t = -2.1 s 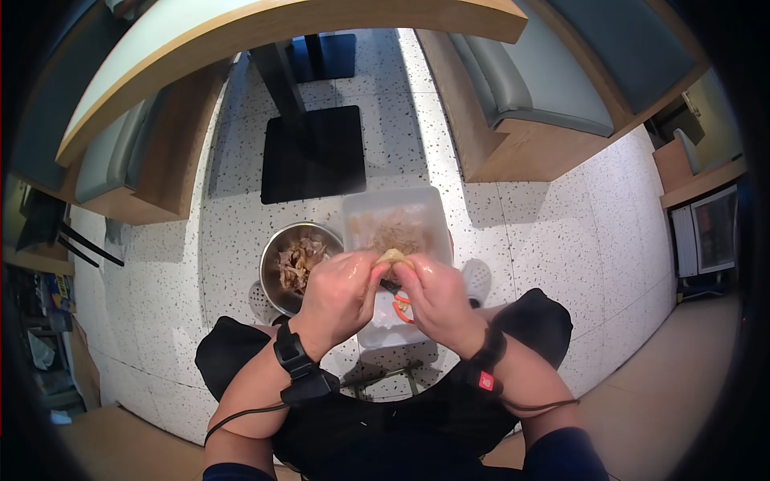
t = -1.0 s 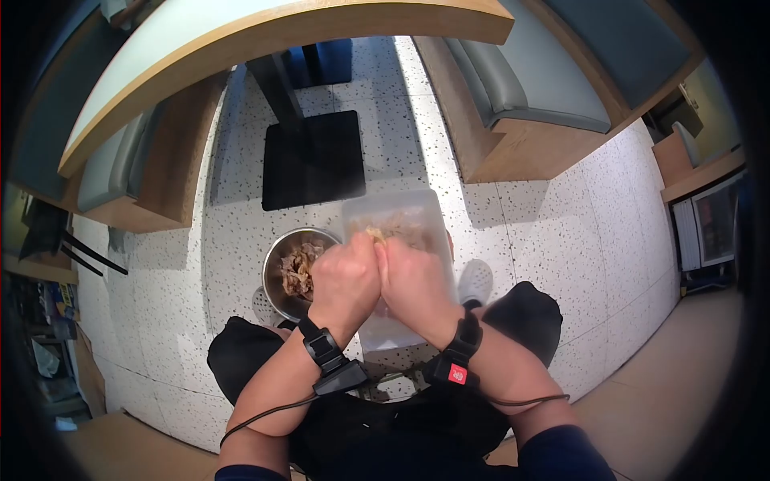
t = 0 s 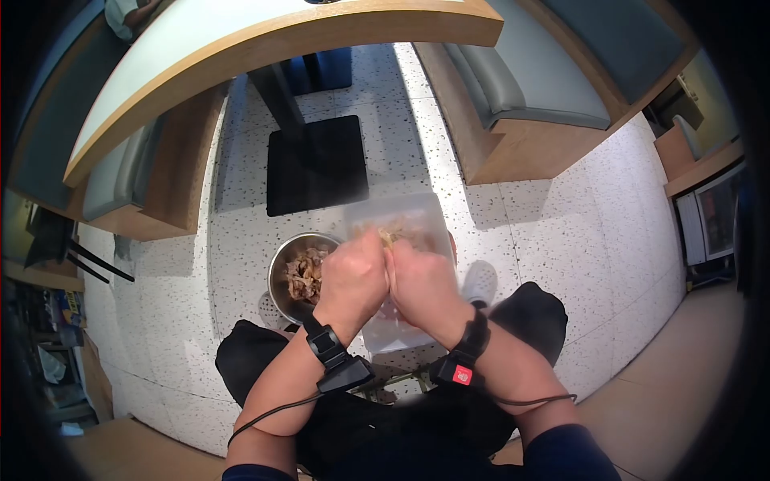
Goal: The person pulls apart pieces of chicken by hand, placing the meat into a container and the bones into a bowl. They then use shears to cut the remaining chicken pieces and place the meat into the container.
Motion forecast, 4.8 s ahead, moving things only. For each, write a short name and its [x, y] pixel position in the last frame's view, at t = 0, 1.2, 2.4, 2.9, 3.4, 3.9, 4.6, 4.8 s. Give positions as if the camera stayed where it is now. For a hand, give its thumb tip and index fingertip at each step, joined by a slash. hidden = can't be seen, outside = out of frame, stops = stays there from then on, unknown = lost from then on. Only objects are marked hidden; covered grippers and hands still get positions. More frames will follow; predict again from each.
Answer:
pale chicken piece: [386, 238] [384, 256] [386, 241] [380, 232] [387, 238] [387, 245] hidden hidden
left hand: [384, 252]/[376, 230] [379, 267]/[377, 235] [390, 250]/[373, 244] [378, 240]/[372, 224] [389, 252]/[379, 242] [378, 252]/[370, 245] [398, 281]/[396, 262] [398, 278]/[394, 265]
right hand: [385, 255]/[396, 261] [384, 265]/[397, 269] [383, 258]/[398, 261] [382, 248]/[391, 250] [389, 254]/[399, 258] [391, 254]/[394, 257] [402, 242]/[392, 267] [405, 244]/[398, 265]

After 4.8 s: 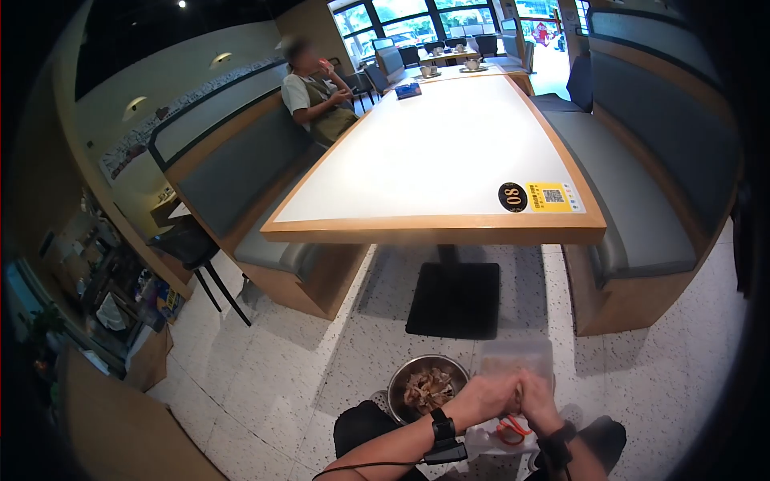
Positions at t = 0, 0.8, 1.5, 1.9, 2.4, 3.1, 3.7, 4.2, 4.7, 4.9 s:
pale chicken piece: hidden hidden [512, 370] [511, 369] [509, 375] [509, 379] hidden hidden hidden [501, 385]
left hand: [514, 392]/[514, 383] [509, 380]/[505, 378] [511, 376]/[506, 376] [509, 374]/[510, 372] [505, 374]/[506, 369] [504, 369]/[507, 376] [513, 376]/[512, 386] [506, 384]/[511, 391] [499, 386]/[510, 391] [499, 383]/[508, 390]
right hand: [523, 372]/[513, 388] [512, 369]/[505, 377] [521, 365]/[511, 374] [519, 365]/[512, 375] [518, 364]/[507, 374] [517, 374]/[511, 374] [508, 387]/[510, 376] [504, 392]/[506, 381] [503, 385]/[498, 383] [503, 379]/[492, 379]

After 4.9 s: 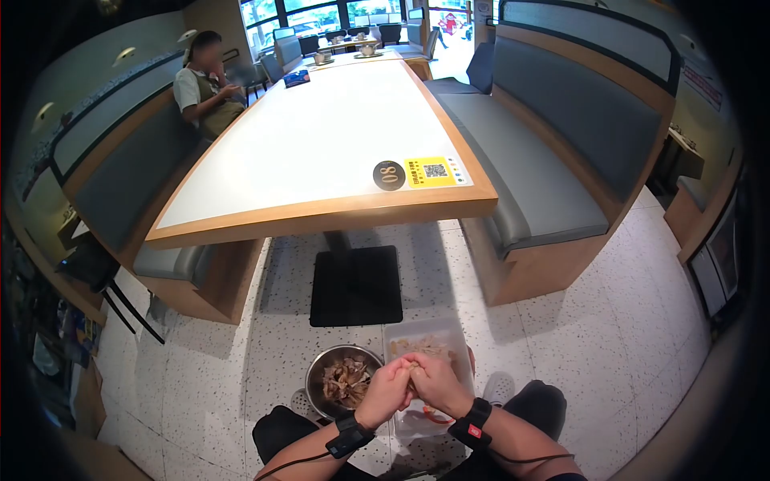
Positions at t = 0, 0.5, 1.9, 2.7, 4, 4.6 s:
pale chicken piece: [410, 370] [414, 370] [411, 364] hidden [410, 367] [244, 393]
left hand: [407, 368]/[419, 374] [403, 363]/[412, 370] [405, 367]/[403, 371] [378, 359]/[376, 367] [407, 379]/[407, 373] [264, 410]/[247, 389]
right hand: [410, 364]/[399, 365] [417, 363]/[405, 357] [413, 371]/[408, 346] [449, 341]/[441, 336] [413, 366]/[411, 345] [425, 361]/[420, 340]

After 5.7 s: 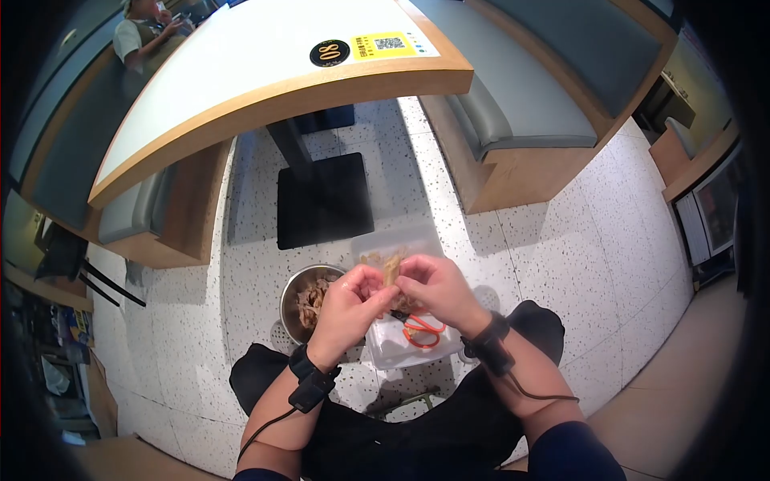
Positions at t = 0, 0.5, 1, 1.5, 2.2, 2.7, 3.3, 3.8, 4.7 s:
pale chicken piece: [392, 272] [385, 286] [384, 286] [385, 289] [388, 287] [386, 281] [387, 283] [379, 288] [384, 295]
left hand: [395, 290]/[391, 287] [374, 280]/[376, 276] [359, 278]/[360, 273] [377, 287]/[376, 282] [382, 292]/[387, 290] [384, 292]/[385, 285] [386, 296]/[382, 292] [384, 302]/[376, 302] [384, 302]/[383, 302]
right hand: [397, 281]/[396, 278] [393, 287]/[392, 283] [392, 289]/[391, 286] [391, 290]/[388, 287] [395, 287]/[394, 285] [394, 278]/[390, 274] [391, 294]/[393, 287] [386, 310]/[396, 306] [391, 309]/[401, 307]

